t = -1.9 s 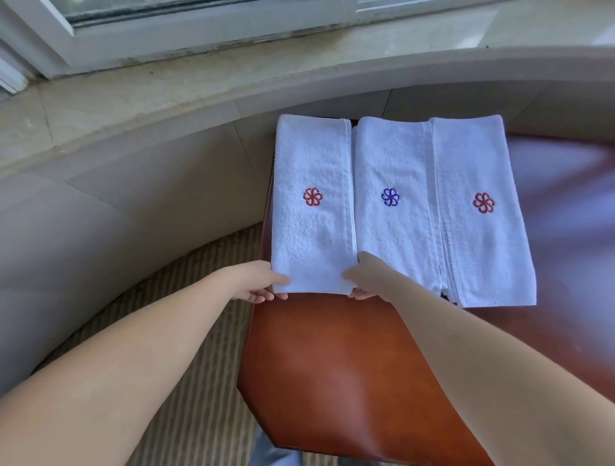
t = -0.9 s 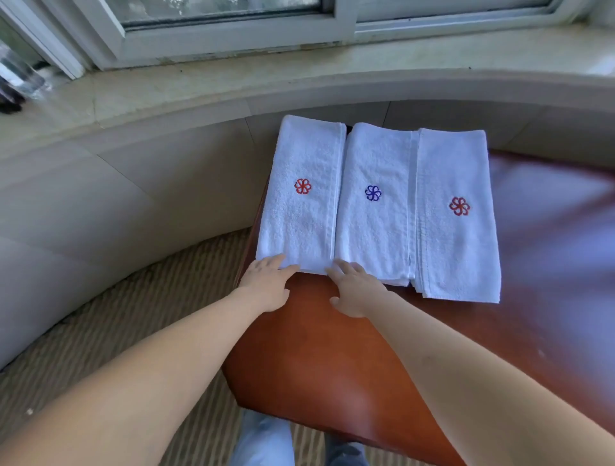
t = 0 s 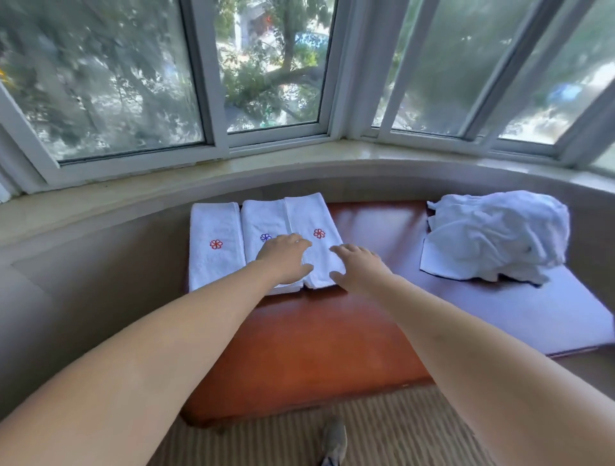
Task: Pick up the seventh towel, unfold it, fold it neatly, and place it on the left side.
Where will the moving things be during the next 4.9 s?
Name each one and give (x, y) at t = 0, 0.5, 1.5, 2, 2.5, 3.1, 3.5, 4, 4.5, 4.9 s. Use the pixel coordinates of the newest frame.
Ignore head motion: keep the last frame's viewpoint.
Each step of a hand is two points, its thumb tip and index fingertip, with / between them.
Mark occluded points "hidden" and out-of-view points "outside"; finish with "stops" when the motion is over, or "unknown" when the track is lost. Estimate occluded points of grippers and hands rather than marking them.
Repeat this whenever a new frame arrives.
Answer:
white towel with red flower: (514, 223) (514, 223) (514, 223) (514, 223) (514, 223) (523, 232) (545, 213) (562, 161) (536, 178) (489, 214)
left hand: (311, 265)/(309, 242) (455, 265)/(451, 241) outside/(614, 244) (576, 234)/(566, 225) (540, 220)/(535, 217) (528, 208)/(528, 209) (560, 170)/(559, 170) (602, 115)/(603, 112) (601, 115)/(592, 111) (522, 180)/(520, 180)
right hand: (331, 274)/(332, 247) (480, 275)/(483, 250) outside (607, 245)/(597, 235) (574, 226)/(566, 216) (563, 216)/(563, 213) (593, 175)/(592, 172) outside outside/(611, 97) (552, 162)/(547, 162)

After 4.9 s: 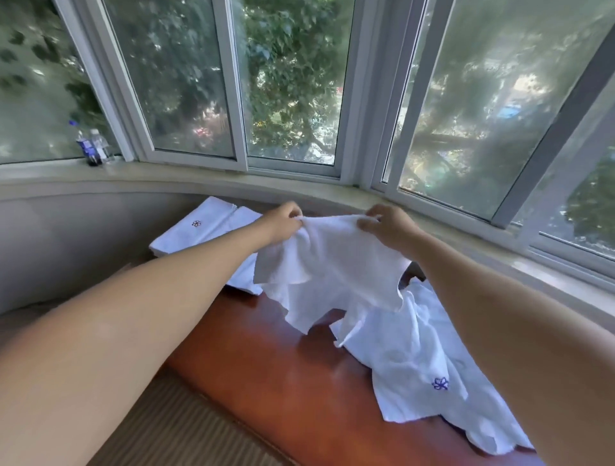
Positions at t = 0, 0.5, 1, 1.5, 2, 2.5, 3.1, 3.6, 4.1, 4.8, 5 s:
white towel with red flower: (329, 267) (312, 306) (304, 334) (305, 340) (302, 337) (303, 337) (307, 303) (305, 325) (301, 347) (309, 208) (308, 208)
left hand: (298, 221)/(299, 221) (280, 254)/(280, 259) (276, 312)/(274, 306) (309, 283)/(302, 279) (275, 281)/(269, 275) (276, 360)/(265, 366) (247, 325)/(252, 323) (254, 339)/(249, 342) (219, 391)/(220, 391) (232, 149)/(234, 153) (230, 163)/(230, 167)
right hand: (359, 220)/(365, 221) (341, 260)/(342, 266) (341, 305)/(338, 302) (335, 306)/(334, 305) (343, 320)/(353, 320) (324, 353)/(335, 369) (361, 309)/(352, 310) (354, 335)/(348, 343) (365, 423)/(365, 421) (402, 174)/(397, 167) (408, 194)/(402, 187)

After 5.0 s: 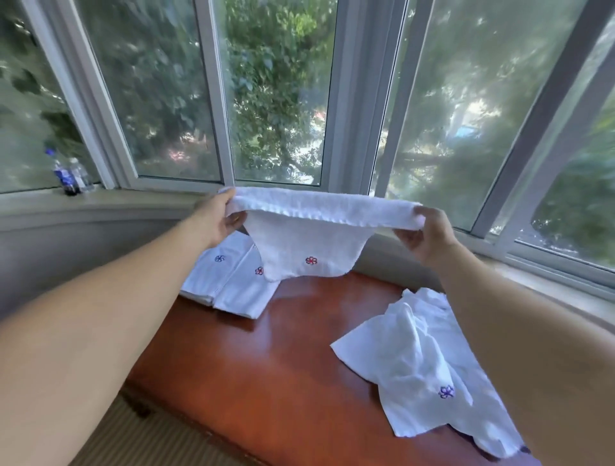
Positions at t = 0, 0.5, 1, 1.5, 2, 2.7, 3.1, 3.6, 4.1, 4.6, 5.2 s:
white towel with red flower: (315, 229) (310, 356) (307, 373) (310, 340) (311, 326) (309, 328) (308, 332) (308, 329) (312, 295) (318, 265) (305, 363)
left hand: (239, 190)/(238, 193) (242, 388)/(244, 377) (240, 411)/(241, 414) (254, 320)/(254, 322) (265, 291)/(257, 298) (267, 293)/(267, 292) (266, 298)/(266, 294) (266, 295)/(267, 294) (257, 260)/(257, 260) (255, 270)/(260, 271) (230, 399)/(236, 403)
right hand: (410, 212)/(403, 205) (392, 393)/(387, 383) (400, 419)/(387, 427) (367, 312)/(363, 320) (359, 292)/(360, 295) (352, 291)/(356, 292) (351, 295)/(349, 299) (351, 291)/(352, 294) (368, 263)/(370, 266) (388, 273)/(379, 274) (380, 406)/(374, 401)

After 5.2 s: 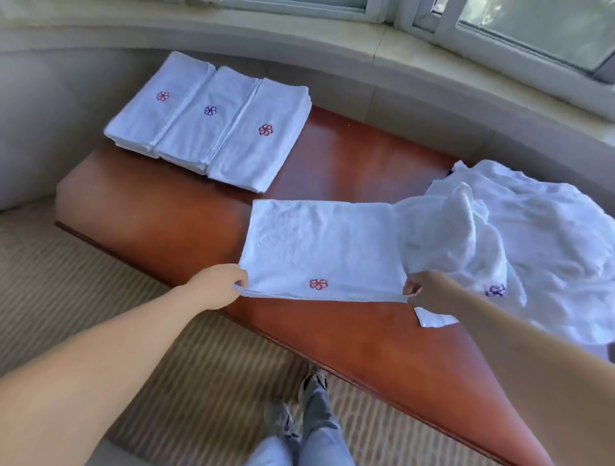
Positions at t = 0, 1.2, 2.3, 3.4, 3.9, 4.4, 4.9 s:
white towel with red flower: (325, 252) (316, 267) (314, 279) stops
left hand: (236, 287)/(243, 293) (249, 201)/(255, 201) (240, 266)/(236, 271) (230, 303)/(245, 300) (298, 272)/(298, 249) (287, 280)/(287, 257) (293, 280)/(294, 259)
right hand: (414, 303)/(408, 298) (400, 212)/(393, 213) (399, 280)/(398, 285) (389, 316)/(394, 307) (324, 275)/(330, 254) (345, 278)/(353, 258) (361, 292)/(364, 269)

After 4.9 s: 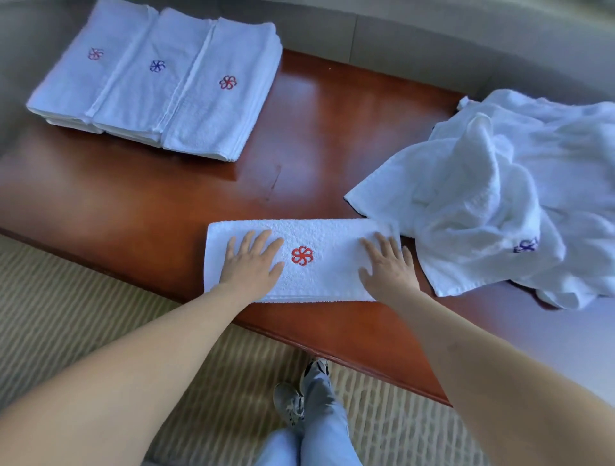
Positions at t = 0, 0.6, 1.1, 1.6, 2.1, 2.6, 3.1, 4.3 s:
white towel with red flower: (304, 259) (333, 260) (320, 260) (271, 226) (90, 156) outside outside outside
left hand: (280, 260)/(278, 235) (376, 233)/(382, 214) (383, 227)/(387, 223) (283, 150)/(283, 139) outside outside outside outside
right hand: (364, 265)/(364, 237) (402, 275)/(402, 267) (385, 274)/(395, 275) (360, 195)/(368, 203) (144, 32)/(171, 50) outside outside outside

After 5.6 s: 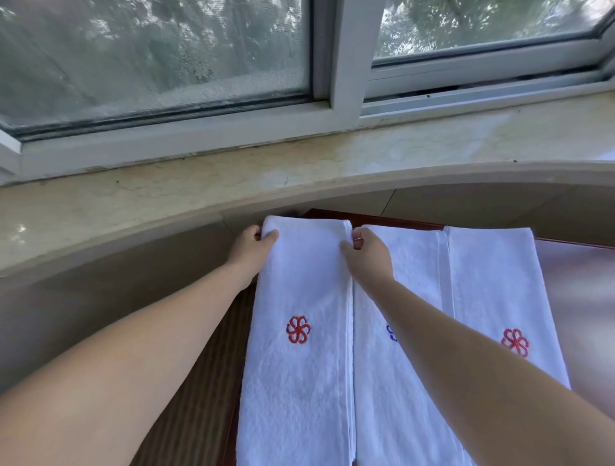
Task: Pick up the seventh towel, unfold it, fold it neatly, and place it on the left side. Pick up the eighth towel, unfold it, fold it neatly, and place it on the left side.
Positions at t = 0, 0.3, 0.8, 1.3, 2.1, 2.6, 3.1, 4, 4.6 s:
white towel with red flower: (300, 331) (299, 330) (300, 329) (308, 316) (308, 316) (308, 316) (308, 316) (308, 316) hidden
left hand: (274, 229)/(273, 239) (273, 233)/(271, 238) (274, 257)/(257, 221) (299, 325)/(298, 293) outside/(286, 418) outside unknown
right hand: (347, 244)/(348, 244) (347, 236)/(348, 233) (347, 234)/(350, 230) (308, 330)/(304, 297) outside/(338, 416) outside unknown

